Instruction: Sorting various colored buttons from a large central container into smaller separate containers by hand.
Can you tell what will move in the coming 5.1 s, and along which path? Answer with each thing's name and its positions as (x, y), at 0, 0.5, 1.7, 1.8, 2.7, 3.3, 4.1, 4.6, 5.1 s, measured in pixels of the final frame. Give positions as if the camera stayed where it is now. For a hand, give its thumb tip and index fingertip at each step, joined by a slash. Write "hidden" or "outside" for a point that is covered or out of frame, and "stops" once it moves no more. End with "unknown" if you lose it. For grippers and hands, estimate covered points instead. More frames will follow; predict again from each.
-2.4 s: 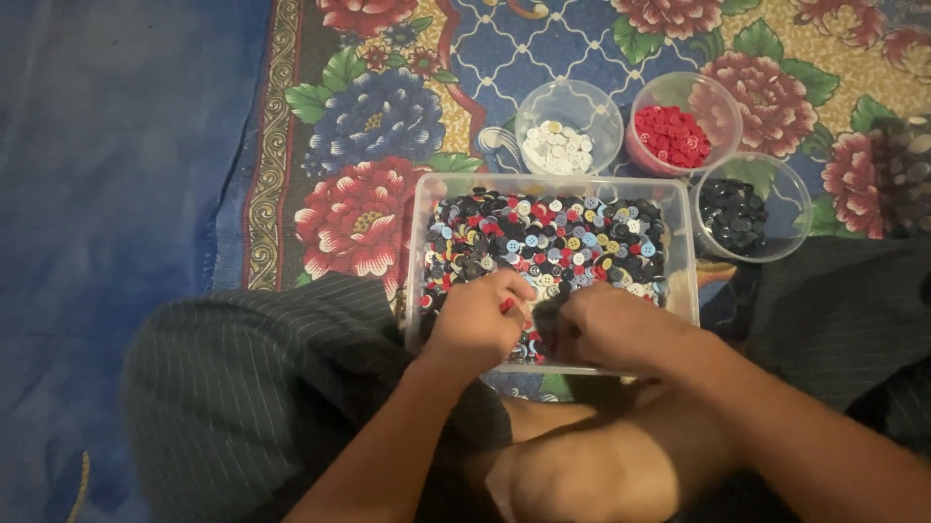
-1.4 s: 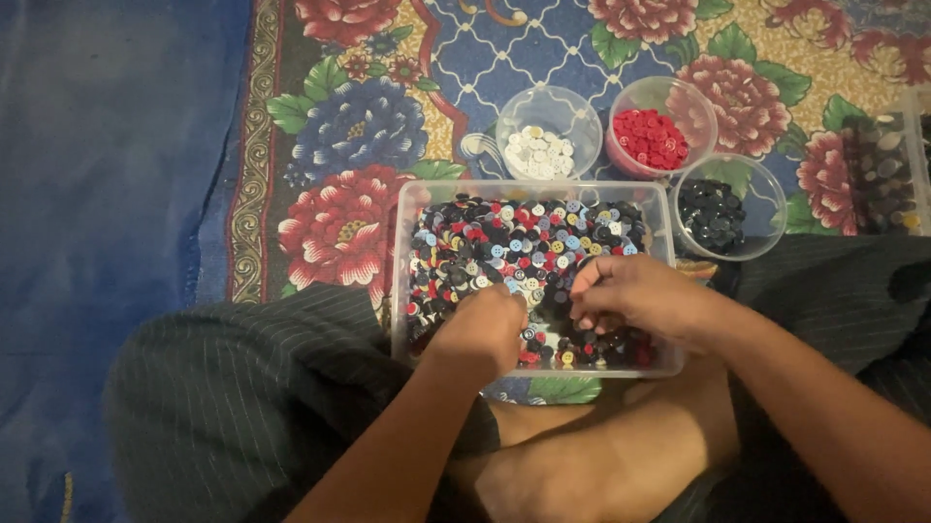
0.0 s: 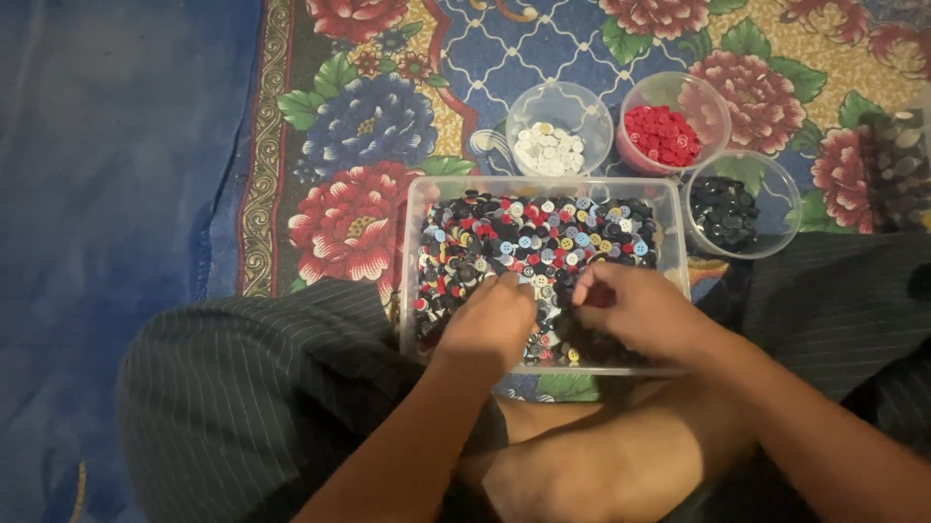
left hand: (518, 323)/(519, 308) (511, 310)/(516, 308) (504, 315)/(512, 318) (503, 318)/(511, 318) (504, 312)/(516, 320) (508, 298)/(509, 316) (494, 282)/(507, 318) (500, 289)/(506, 305) (512, 301)/(502, 315)
right hand: (579, 323)/(582, 311) (546, 342)/(561, 335) (579, 312)/(569, 307) (586, 312)/(573, 309) (556, 333)/(568, 323) (548, 313)/(551, 318) (553, 319)/(547, 311) (541, 323)/(531, 325) (590, 306)/(599, 308)

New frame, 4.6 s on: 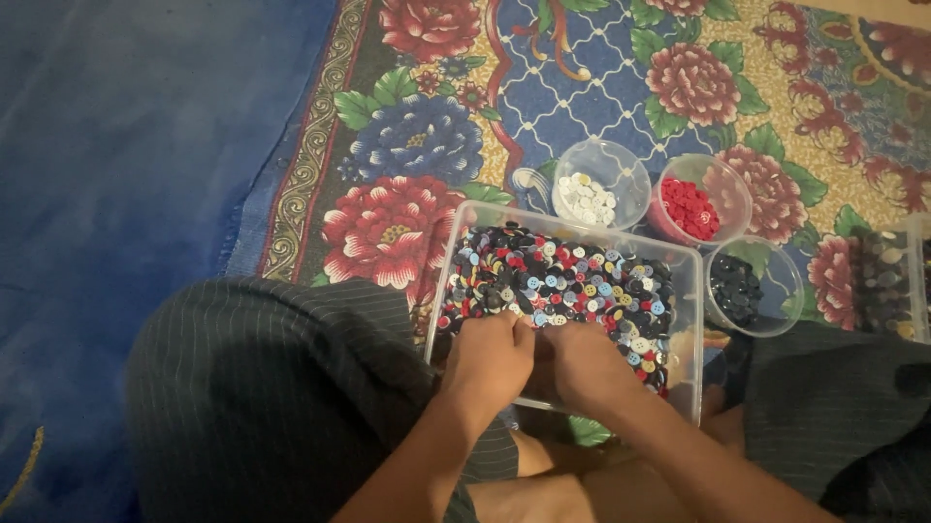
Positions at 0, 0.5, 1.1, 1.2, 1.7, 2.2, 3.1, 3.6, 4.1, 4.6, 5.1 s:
left hand: (521, 322)/(519, 339) (528, 336)/(515, 348) (531, 338)/(519, 349) (535, 334)/(524, 349) (702, 202)/(687, 219) (705, 199)/(711, 189) (588, 350)/(595, 326) (520, 289)/(520, 248) (545, 318)/(549, 314) (549, 336)/(552, 330) (539, 330)/(548, 307)
right hand: (548, 361)/(536, 362) (607, 350)/(613, 353) (698, 198)/(706, 193) (682, 200)/(690, 194) (741, 273)/(732, 262) (756, 221)/(742, 217) (635, 330)/(631, 272) (635, 360)/(611, 356) (639, 357)/(620, 344) (620, 367)/(593, 346) (628, 357)/(629, 343)

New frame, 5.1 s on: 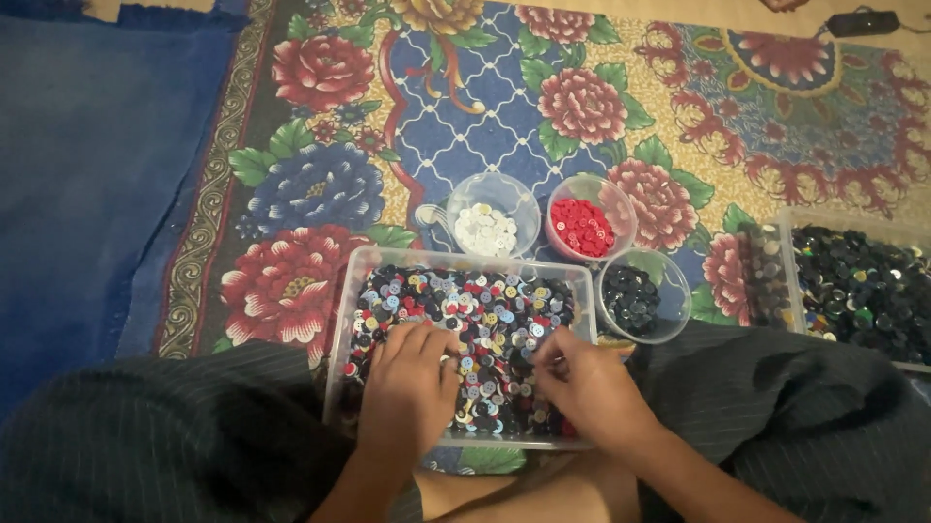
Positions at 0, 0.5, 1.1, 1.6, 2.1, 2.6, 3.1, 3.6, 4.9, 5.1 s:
left hand: (451, 368)/(457, 345) (512, 381)/(514, 369) (463, 363)/(461, 353) (461, 351)/(466, 343) (458, 352)/(459, 344) (440, 342)/(451, 329) (418, 328)/(422, 321) (417, 335)/(417, 334) (421, 349)/(424, 342) (444, 357)/(439, 333)
right hand: (543, 383)/(543, 369) (550, 408)/(543, 398) (546, 376)/(527, 361) (529, 394)/(527, 384) (533, 396)/(530, 391) (547, 363)/(554, 358) (542, 394)/(540, 394) (538, 371)/(532, 377) (538, 380)/(539, 388) (539, 383)/(541, 380)

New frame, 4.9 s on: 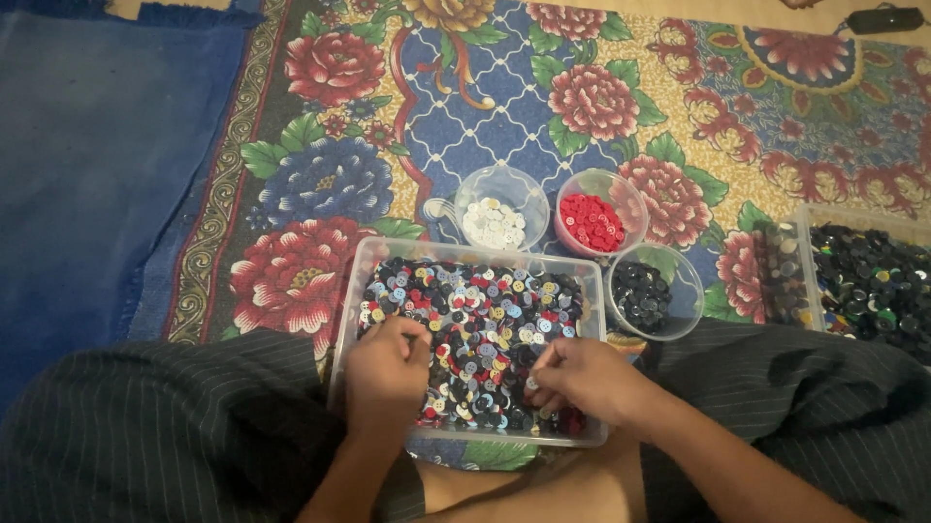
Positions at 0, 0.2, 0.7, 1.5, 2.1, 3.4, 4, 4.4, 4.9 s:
bunch of white buttons: hidden hidden hidden hidden (442, 297) hidden hidden hidden (470, 303)
left hand: (420, 345)/(422, 339) (442, 353)/(438, 330) (411, 323)/(413, 321) (423, 302)/(440, 292) (456, 297)/(446, 299) (448, 293)/(467, 302) (447, 308)/(450, 307) (474, 315)/(460, 319) (460, 300)/(464, 301)

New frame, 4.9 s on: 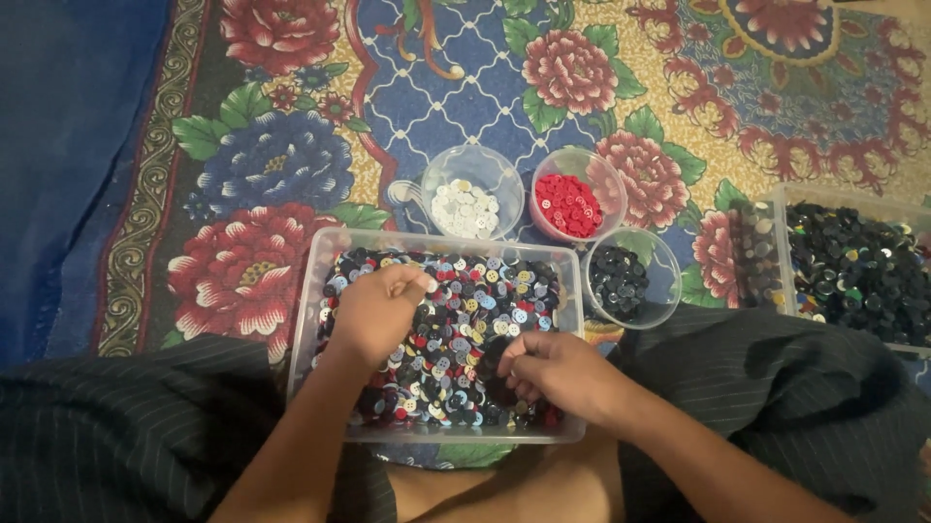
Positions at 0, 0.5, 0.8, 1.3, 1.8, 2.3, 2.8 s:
bunch of white buttons: (431, 285) (428, 258) (427, 268) (426, 283) (425, 298) (428, 277) hidden
left hand: (421, 282)/(424, 282) (431, 256)/(432, 289) (433, 298)/(427, 295) (443, 301)/(431, 294) (436, 310)/(420, 302) (426, 269)/(420, 283) (437, 275)/(433, 296)

